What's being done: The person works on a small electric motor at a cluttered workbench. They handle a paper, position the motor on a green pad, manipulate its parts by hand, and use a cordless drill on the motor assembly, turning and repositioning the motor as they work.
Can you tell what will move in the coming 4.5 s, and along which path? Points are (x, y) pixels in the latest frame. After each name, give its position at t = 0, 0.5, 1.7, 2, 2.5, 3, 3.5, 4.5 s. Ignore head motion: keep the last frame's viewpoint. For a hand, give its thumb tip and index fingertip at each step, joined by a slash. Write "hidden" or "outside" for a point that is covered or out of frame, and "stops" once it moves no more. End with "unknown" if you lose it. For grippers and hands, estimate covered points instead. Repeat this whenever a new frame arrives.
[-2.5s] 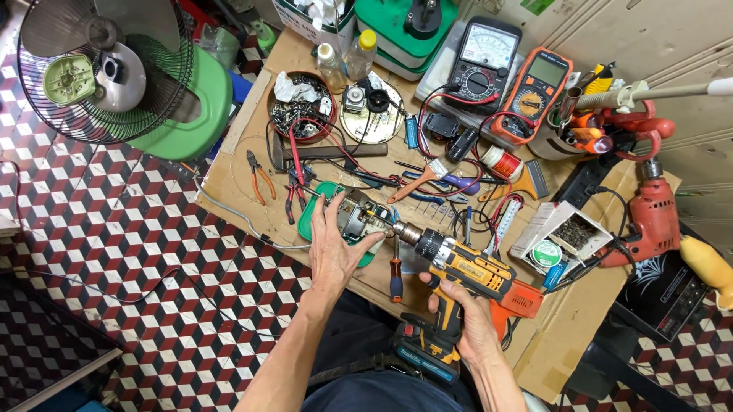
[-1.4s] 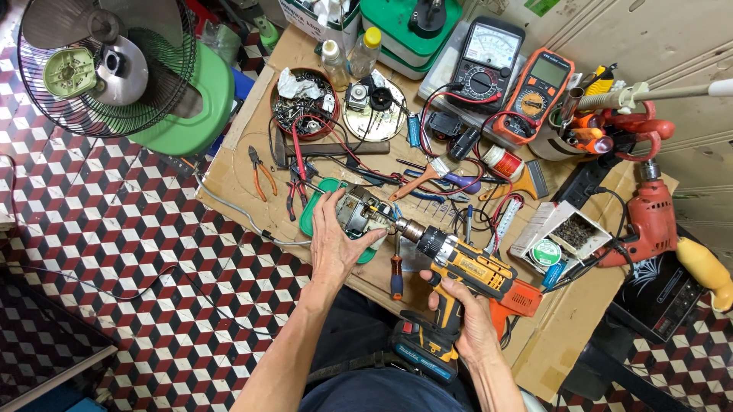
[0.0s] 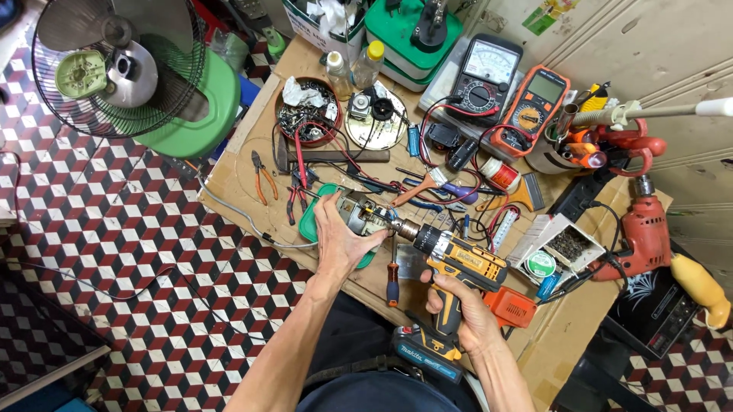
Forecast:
yellow and black cordless drill: (460, 269) (459, 269) (484, 324) (474, 331) (465, 331) (461, 331) stops
left hand: (385, 234)/(337, 191) (384, 233)/(338, 188) (445, 227)/(473, 230) (452, 237)/(482, 239) (438, 237)/(469, 255) (426, 237)/(464, 261) stops
right hand: (439, 278)/(432, 266) (437, 274)/(428, 262) (464, 317)/(479, 282) (448, 318)/(480, 276) (437, 319)/(476, 279) (431, 320)/(476, 281) (428, 318)/(464, 277) (437, 318)/(459, 280)

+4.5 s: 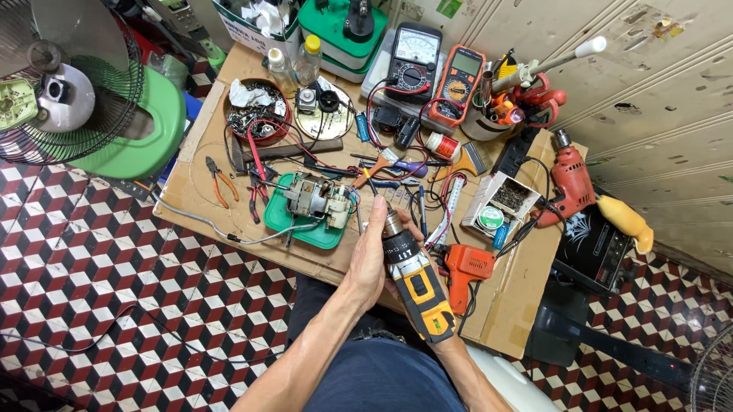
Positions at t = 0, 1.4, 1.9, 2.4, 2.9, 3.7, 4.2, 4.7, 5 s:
left hand: (373, 201)/(409, 221) (369, 205)/(404, 221) (392, 229)/(400, 222) (435, 296)/(406, 226) (403, 237)/(412, 234) (406, 239)/(419, 237) (406, 239)/(415, 239) (394, 231)/(411, 236) (388, 235)/(406, 234)
right hand: (400, 283)/(415, 246) (409, 264)/(408, 239) (398, 291)/(415, 252) (406, 283)/(427, 243) (405, 280)/(430, 243) (401, 287)/(429, 247) (409, 283)/(432, 244) (409, 283)/(427, 247) (401, 285)/(424, 245)

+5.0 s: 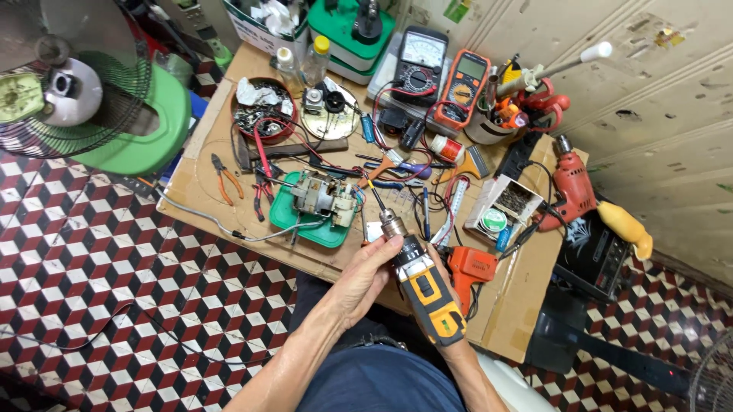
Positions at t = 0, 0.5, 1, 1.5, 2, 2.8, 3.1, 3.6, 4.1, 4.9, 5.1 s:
yellow and black cordless drill: (426, 287) (428, 271) (435, 268) (444, 251) (429, 237) (425, 229) (426, 229) (429, 226) (420, 229) stops
left hand: (397, 238)/(414, 236) (380, 216)/(400, 212) (386, 217)/(403, 217) (293, 176)/(283, 167) (303, 170)/(286, 164) (291, 169)/(252, 173) (293, 168)/(257, 169) (306, 162)/(288, 162) (312, 167)/(306, 173) (318, 174)/(304, 169) (318, 175)/(304, 169)
right hand: (406, 287)/(430, 248) (404, 289)/(409, 274) (409, 284)/(416, 267) (423, 259)/(413, 246) (413, 243)/(403, 235) (410, 234)/(397, 228) (409, 234)/(397, 228) (409, 235)/(396, 231) (404, 235)/(387, 237) (402, 240)/(387, 240) (403, 239)/(394, 238)

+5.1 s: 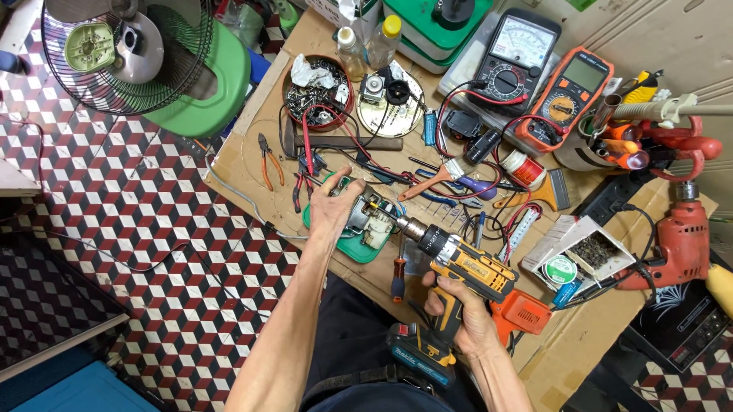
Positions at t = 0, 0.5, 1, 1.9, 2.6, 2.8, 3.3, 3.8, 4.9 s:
yellow and black cordless drill: (465, 271) (464, 274) (464, 275) (461, 278) (461, 282) (461, 282) (469, 283) (451, 302) (442, 298)
right hand: (442, 280)/(432, 273) (442, 280)/(435, 274) (443, 281)/(435, 273) (442, 282)/(433, 273) (444, 284)/(435, 277) (443, 284)/(435, 276) (451, 291)/(438, 280) (431, 313)/(413, 306) (421, 303)/(400, 299)

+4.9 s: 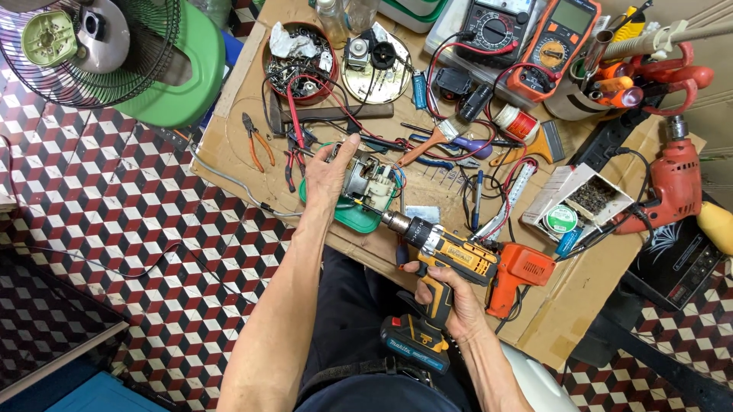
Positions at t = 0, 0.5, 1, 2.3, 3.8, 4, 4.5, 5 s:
yellow and black cordless drill: (451, 261) (452, 258) (449, 262) (453, 263) (457, 264) (457, 264) (457, 266) (504, 291)
right hand: (431, 268)/(409, 267) (429, 268)/(410, 266) (430, 271)/(420, 266) (432, 271)/(417, 266) (435, 271)/(418, 264) (435, 271)/(417, 264) (435, 271)/(418, 265) (484, 303)/(463, 294)

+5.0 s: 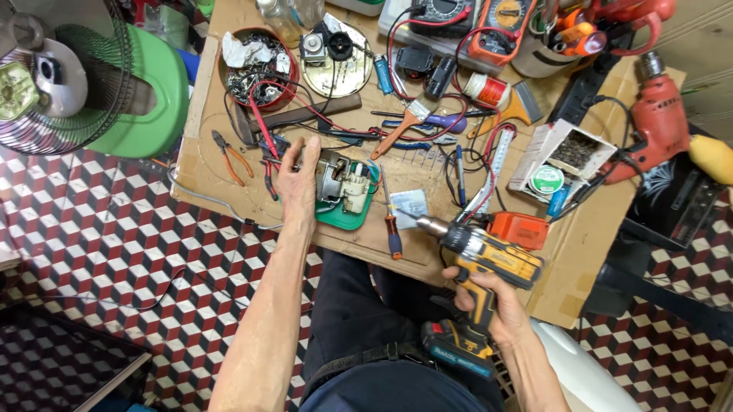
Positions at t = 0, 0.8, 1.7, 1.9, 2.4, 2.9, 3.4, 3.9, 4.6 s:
yellow and black cordless drill: (490, 262) (533, 234) (520, 233) (511, 234) stops
small electric motor with grey cable: (342, 184) (330, 182) (330, 182) (330, 182) (330, 182) (330, 182) (333, 178) (325, 176) (330, 192)
left hand: (314, 144)/(303, 141) (303, 210)/(292, 195) (262, 211)/(264, 197) (269, 231)/(268, 213) (230, 231)/(241, 222) (264, 206)/(256, 172) (280, 175)/(296, 169) (271, 167)/(291, 167) (291, 154)/(280, 186)
right hand: (473, 278)/(453, 273) (515, 239)/(505, 230) (488, 251)/(506, 256) (462, 247)/(492, 246) (319, 225)/(327, 171) (336, 184)/(354, 171) (343, 182)/(363, 178) (336, 181)/(352, 177) (359, 174)/(355, 198)

